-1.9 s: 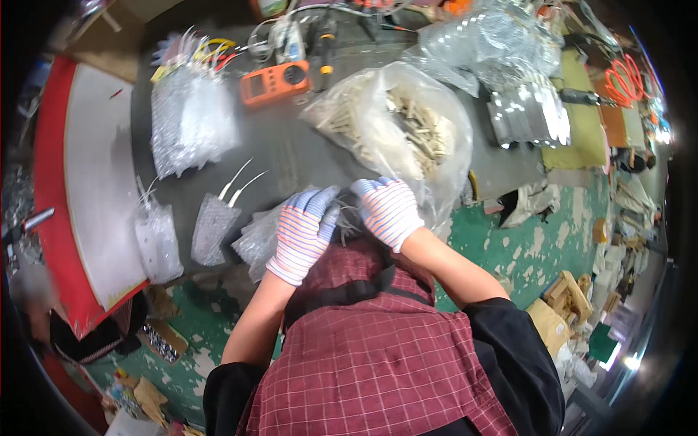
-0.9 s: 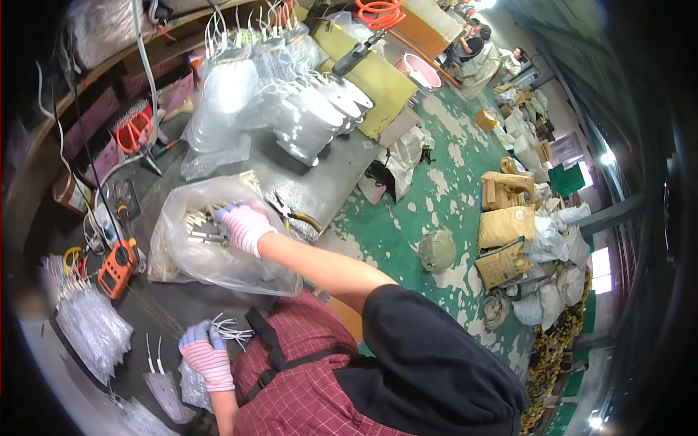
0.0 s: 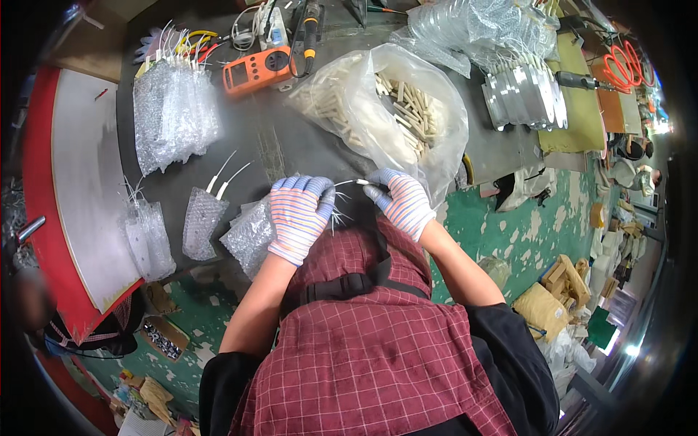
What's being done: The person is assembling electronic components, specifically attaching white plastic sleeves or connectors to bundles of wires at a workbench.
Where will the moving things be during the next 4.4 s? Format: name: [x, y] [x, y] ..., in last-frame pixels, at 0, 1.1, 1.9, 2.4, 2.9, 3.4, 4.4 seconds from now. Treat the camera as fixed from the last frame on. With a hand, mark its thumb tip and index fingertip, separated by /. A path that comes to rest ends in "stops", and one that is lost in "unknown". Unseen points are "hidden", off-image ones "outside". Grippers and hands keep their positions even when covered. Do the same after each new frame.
bubble-wrapped metal component with white wires: [260, 223] [284, 226] [284, 206] [273, 209] [270, 210] [271, 211] [285, 206]
small white sleeve: [363, 182] hidden [298, 189] [307, 183] [307, 183] [308, 184] [301, 192]
small white sleeve: hidden hidden hidden hidden hidden [373, 190] [318, 203]
left hand: [331, 192]/[327, 187] [291, 255]/[272, 221] [290, 236]/[270, 207] [333, 208]/[332, 200] [338, 199]/[336, 191] [339, 202]/[335, 195] [293, 234]/[276, 207]
right hand: [367, 189]/[370, 184] [332, 200]/[313, 193] [356, 198]/[357, 193] [371, 190]/[375, 186] [408, 118]/[412, 109] [377, 198]/[379, 191] [329, 209]/[329, 200]

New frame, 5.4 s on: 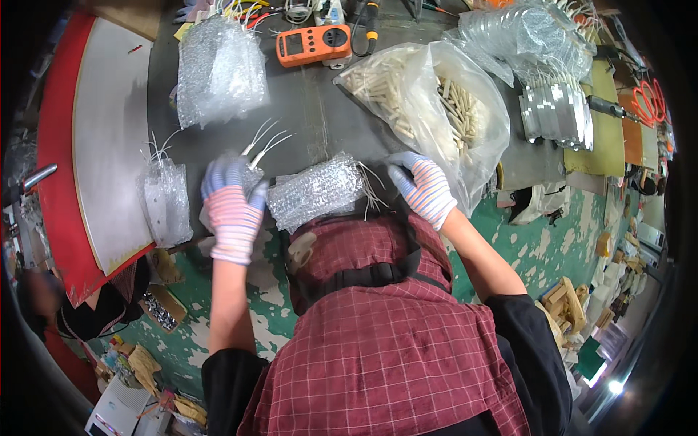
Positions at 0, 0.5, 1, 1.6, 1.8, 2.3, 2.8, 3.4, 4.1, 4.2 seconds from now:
bubble-wrapped metal component with white wires: [316, 190] [323, 182] [339, 205] [330, 207] [324, 210] [331, 210] [303, 213] [252, 273] [223, 309] [229, 291]
pliers with yellow and black handles: [499, 174] [499, 174] [499, 174] [499, 174] [497, 169] [490, 158] [449, 200] [272, 254] [289, 236] [355, 219]
left hand: [261, 186]/[240, 155] [322, 206]/[311, 166] [361, 233]/[322, 191] [340, 234]/[339, 190] [322, 234]/[332, 205] [338, 223]/[345, 196] [325, 236]/[311, 205] [274, 278]/[222, 276] [220, 333]/[238, 279] [227, 315]/[248, 258]
right hand: [393, 169]/[389, 161] [385, 172]/[382, 164] [346, 229]/[356, 215] [344, 244]/[346, 222] [494, 168]/[489, 168] [481, 167]/[490, 158] [432, 219]/[436, 214] [276, 267]/[281, 249] [303, 258]/[302, 246] [345, 240]/[341, 227]

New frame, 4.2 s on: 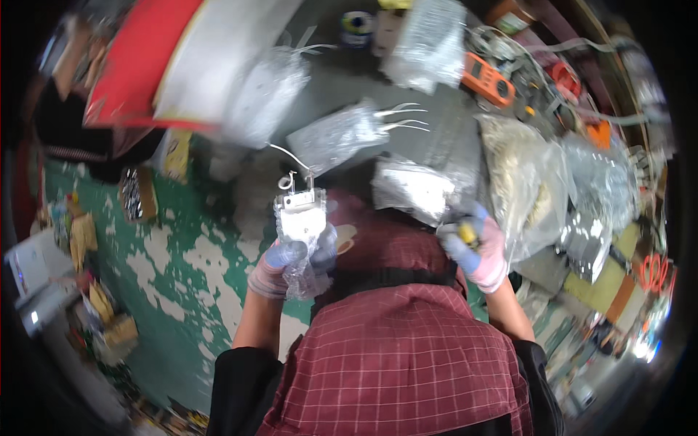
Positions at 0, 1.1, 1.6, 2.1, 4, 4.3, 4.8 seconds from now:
bubble-wrapped metal component with white wires: [301, 227] [427, 193] [419, 188] [417, 180] [431, 186] [419, 185] [429, 194]
pliers with yellow and black handles: [465, 229] [538, 250] stops
small white sleeve: hidden hidden hidden hidden hidden [446, 193] [460, 199]
left hand: [297, 251]/[332, 206] [412, 216]/[427, 167] [398, 207]/[416, 162] [449, 203]/[457, 198] [427, 205]/[440, 182] [400, 213]/[420, 186] [414, 225]/[437, 188]
right hand: [444, 241]/[444, 229] [457, 212]/[451, 210] [472, 205]/[473, 205] [479, 216]/[480, 215] [450, 209]/[455, 201] [449, 202]/[452, 197] [470, 207]/[468, 197]

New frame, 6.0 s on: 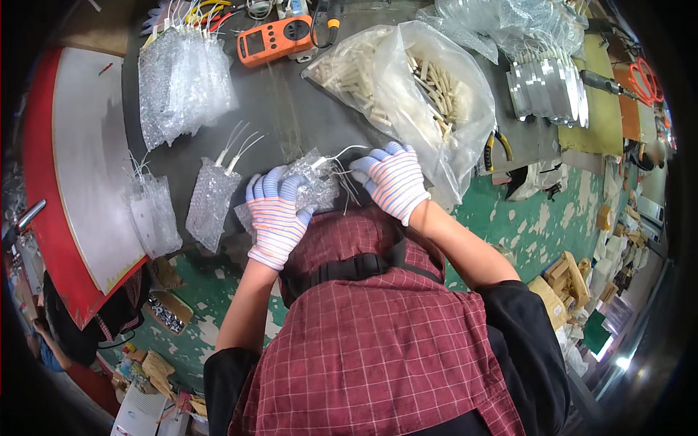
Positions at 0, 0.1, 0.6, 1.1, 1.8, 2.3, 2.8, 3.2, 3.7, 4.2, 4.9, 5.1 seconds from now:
bubble-wrapped metal component with white wires: [305, 183] [304, 183] [294, 182] [288, 188] [289, 187] [304, 183] [302, 190] [292, 188] [209, 196] [212, 196] [215, 201] [215, 201]
small white sleeve: [320, 163] [320, 163] [321, 162] hidden hidden [322, 165] [323, 169] [313, 169] [226, 157] [229, 157] hidden hidden
small white sleeve: hidden hidden hidden hidden [386, 172] [345, 177] [331, 185] [317, 189] [238, 164] [240, 164] hidden hidden
left hand: [311, 208]/[296, 175] [310, 207]/[297, 174] [351, 187]/[354, 177] [355, 177]/[353, 170] [359, 179]/[355, 173] [313, 208]/[296, 176] [312, 220]/[295, 178] [305, 220]/[286, 183] [236, 197]/[203, 168] [239, 196]/[206, 164] [251, 181]/[219, 158] [245, 184]/[216, 160]
right hand: [359, 175]/[359, 167] [373, 172]/[375, 164] [409, 157]/[411, 153] [431, 137]/[434, 129] [396, 180]/[396, 169] [350, 184]/[356, 179] [346, 188]/[337, 178] [330, 187]/[324, 180] [355, 164]/[350, 157] [356, 175]/[351, 170] [384, 140]/[383, 143] [372, 140]/[377, 134]

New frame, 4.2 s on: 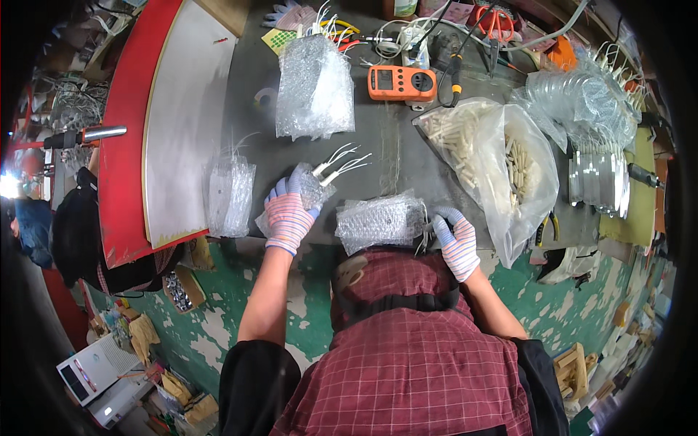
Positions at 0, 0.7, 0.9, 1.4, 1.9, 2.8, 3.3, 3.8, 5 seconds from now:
left hand: [319, 208]/[297, 168] [336, 198]/[311, 167] [328, 199]/[307, 168] [331, 188]/[313, 154] [332, 193]/[318, 159] [335, 186]/[317, 160] [339, 183]/[319, 157] [334, 187]/[311, 164] [374, 238]/[380, 199]
right hand: [435, 220]/[431, 214] [460, 196]/[458, 198] [450, 193]/[453, 189] [450, 183]/[457, 173] [452, 176]/[456, 168] [464, 177]/[463, 172] [446, 183]/[444, 181] [455, 190]/[456, 183] [419, 211]/[422, 202]

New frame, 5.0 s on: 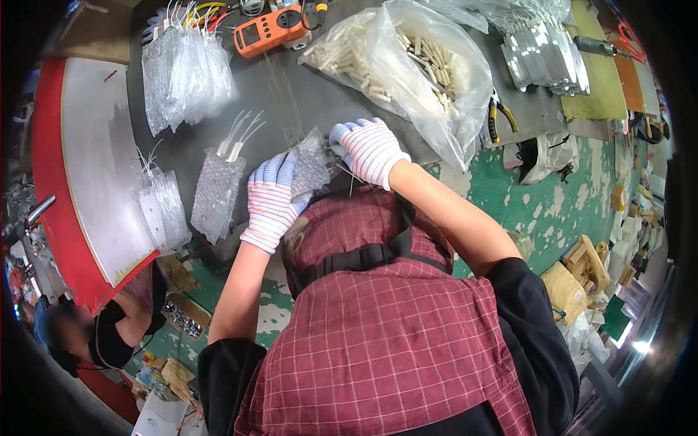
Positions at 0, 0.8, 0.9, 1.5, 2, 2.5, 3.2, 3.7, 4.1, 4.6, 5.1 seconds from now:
bubble-wrapped metal component with white wires: [304, 169] [293, 167] [289, 170] [289, 170] [288, 170] [303, 168] [303, 167] [302, 164] [292, 167] stops
small white sleeve: hidden hidden hidden [392, 129] [383, 141] [338, 152] [323, 142] [326, 145] [329, 143] hidden hidden
left hand: [306, 194]/[292, 153] [336, 154]/[336, 146] [334, 156]/[335, 148] [344, 150]/[343, 142] [346, 152]/[345, 143] [311, 195]/[301, 163] [312, 193]/[295, 153] [332, 182]/[322, 150] [352, 164]/[353, 156] [357, 162]/[356, 153] [360, 157]/[358, 151]
right hand: [339, 149]/[339, 139] [382, 128]/[391, 125] [417, 95]/[419, 95] [400, 133]/[402, 123] [389, 148]/[391, 138] [346, 158]/[349, 150] [352, 148]/[357, 136] [376, 153]/[381, 147] [408, 127]/[412, 125] [438, 84]/[445, 77] [398, 161]/[401, 153]

